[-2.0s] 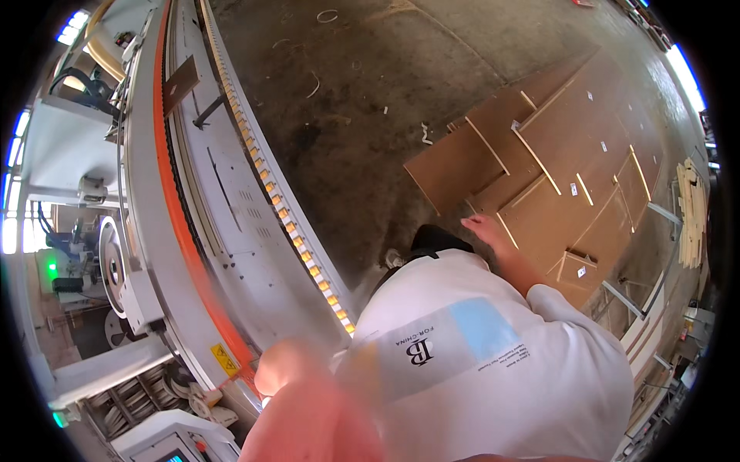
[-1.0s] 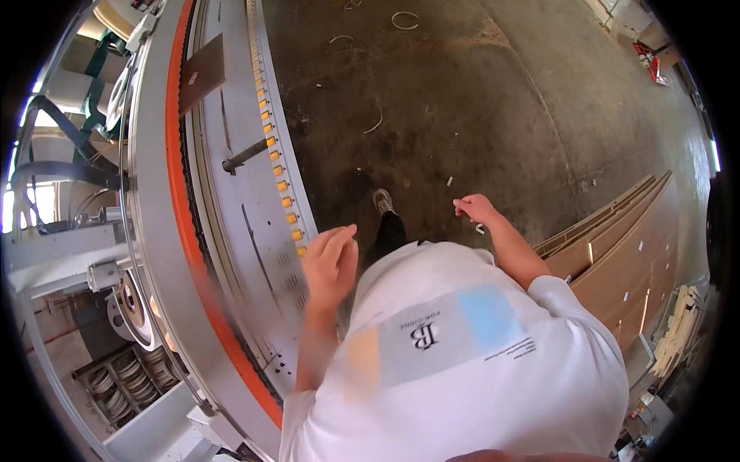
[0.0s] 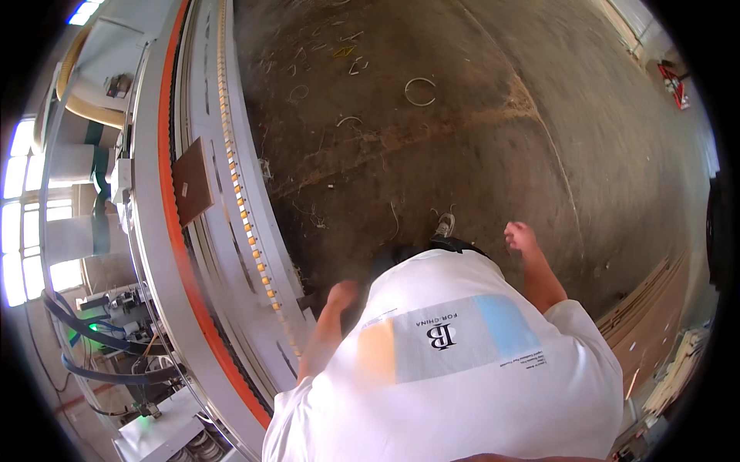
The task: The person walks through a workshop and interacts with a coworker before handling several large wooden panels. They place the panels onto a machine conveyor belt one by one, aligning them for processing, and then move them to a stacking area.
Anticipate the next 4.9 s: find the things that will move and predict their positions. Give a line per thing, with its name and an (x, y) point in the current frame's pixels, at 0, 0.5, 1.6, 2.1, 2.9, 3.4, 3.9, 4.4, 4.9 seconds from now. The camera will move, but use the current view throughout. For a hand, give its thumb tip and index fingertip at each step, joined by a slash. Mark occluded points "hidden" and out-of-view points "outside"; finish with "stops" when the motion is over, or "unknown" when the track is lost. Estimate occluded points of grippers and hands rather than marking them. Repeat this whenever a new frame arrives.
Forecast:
left hand: (355, 289)/(356, 288) (365, 215)/(366, 213) (319, 81)/(320, 89) (318, 49)/(319, 53) outside outside outside outside outside
right hand: (506, 226)/(506, 230) (475, 145)/(475, 149) (412, 9)/(413, 13) outside outside outside outside outside outside

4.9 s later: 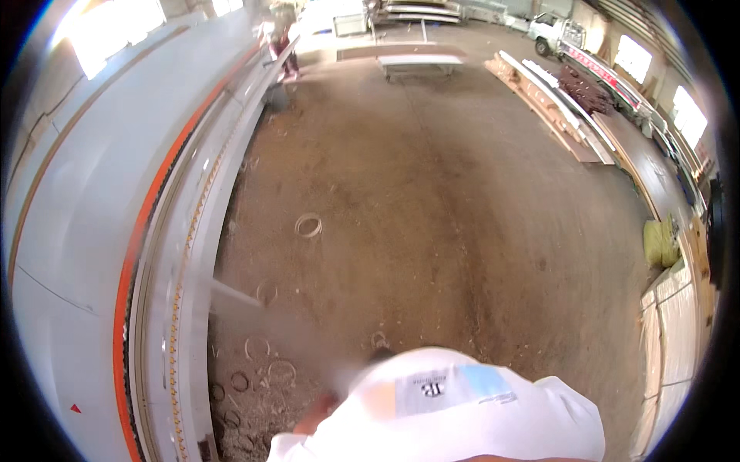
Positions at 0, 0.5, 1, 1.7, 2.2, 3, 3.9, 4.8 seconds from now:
left hand: (341, 390)/(340, 388) (354, 255)/(353, 258) (359, 260)/(359, 265) (344, 137)/(344, 141) (340, 142)/(340, 147) (320, 112)/(319, 115) (327, 87)/(327, 88) (312, 69)/(312, 73)
right hand: (454, 366)/(453, 364) (450, 287)/(449, 288) (454, 191)/(454, 196) (429, 154)/(429, 157) (403, 117)/(403, 120) (386, 89)/(386, 91) (366, 65)/(367, 68) (351, 63)/(351, 66)

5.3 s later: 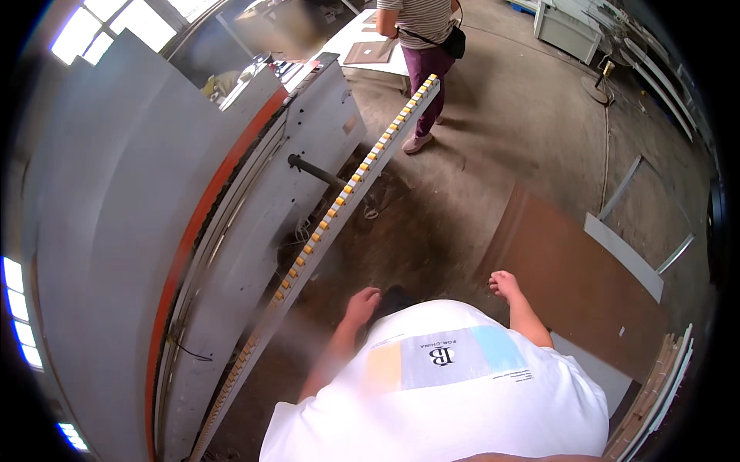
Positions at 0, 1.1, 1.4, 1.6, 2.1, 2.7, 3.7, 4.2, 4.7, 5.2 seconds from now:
left hand: (378, 295)/(379, 293) (376, 165)/(375, 162) (367, 167)/(366, 167) (351, 176)/(353, 181) (340, 193)/(345, 206) (345, 204)/(348, 213) (344, 200)/(347, 210) (343, 194)/(346, 204) (344, 196)/(346, 206) (347, 191)/(349, 204)
right hand: (493, 274)/(491, 276) (487, 165)/(487, 169) (424, 90)/(426, 92) (407, 90)/(410, 91) (409, 99)/(414, 100) stops

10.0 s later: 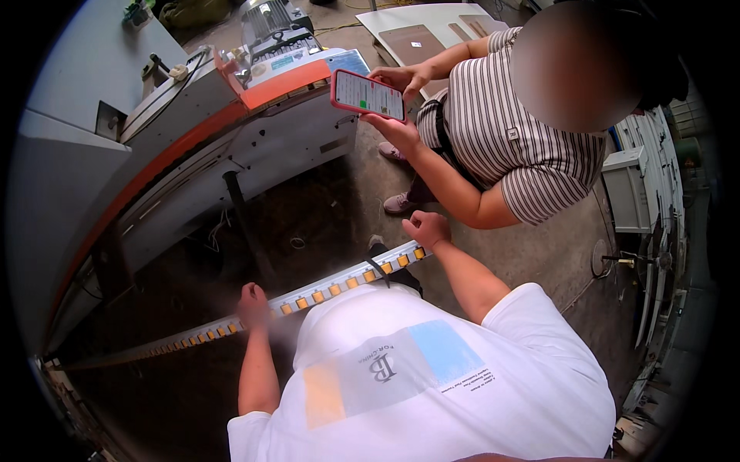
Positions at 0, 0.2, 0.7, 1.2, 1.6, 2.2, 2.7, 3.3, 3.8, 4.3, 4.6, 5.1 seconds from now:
small brown wooden panel with white label: (111, 262) (111, 262) (111, 262) (111, 262) (111, 262) (111, 262) (111, 262) (111, 262) (429, 140) (379, 211) (324, 258) (397, 356)
left hand: (257, 286)/(255, 286) (258, 287)/(257, 287) (260, 287)/(258, 288) (260, 289)/(259, 289) (263, 287)/(261, 289) (260, 291)/(259, 293) (261, 289)/(260, 291) (313, 298)/(301, 287) (305, 244)/(308, 239) (302, 214)/(306, 205) (271, 264)/(270, 247) (355, 339)/(354, 328)
right hand: (406, 223)/(415, 226) (406, 224)/(415, 226) (406, 224)/(415, 226) (407, 224)/(416, 227) (408, 224)/(418, 227) (405, 227)/(413, 230) (364, 193)/(362, 198) (336, 161)/(333, 162) (411, 204)/(404, 205) (418, 254)/(404, 244) (396, 291)/(391, 288) (470, 346)/(479, 345)

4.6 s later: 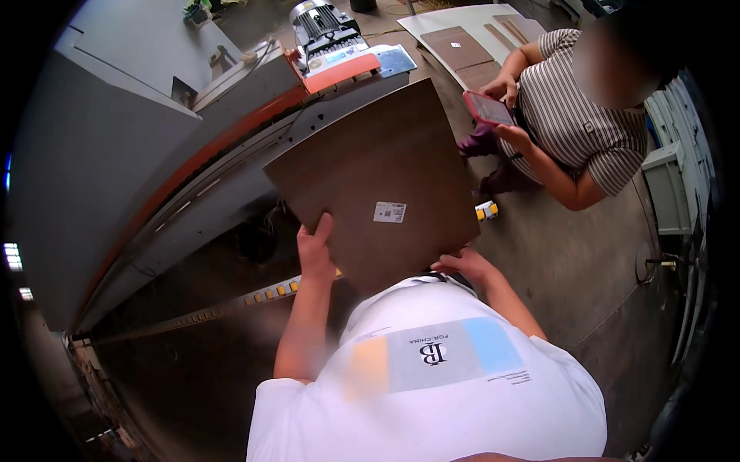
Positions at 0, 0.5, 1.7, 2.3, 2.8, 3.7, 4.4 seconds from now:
small brown wooden panel with white label: (379, 185) (445, 296) (527, 364) (514, 339) (505, 333) (497, 352) (506, 344)
left hand: (329, 216)/(329, 204) (404, 292)/(404, 279) (500, 355)/(516, 351) (501, 338)/(509, 343) (488, 330)/(502, 337) (475, 342)/(496, 338) (494, 346)/(493, 334)
right hand: (445, 260)/(440, 259) (515, 278)/(524, 273) (579, 382)/(570, 380) (528, 392)/(509, 394) (497, 408)/(498, 393) (519, 384)/(538, 384) (528, 359)/(532, 367)

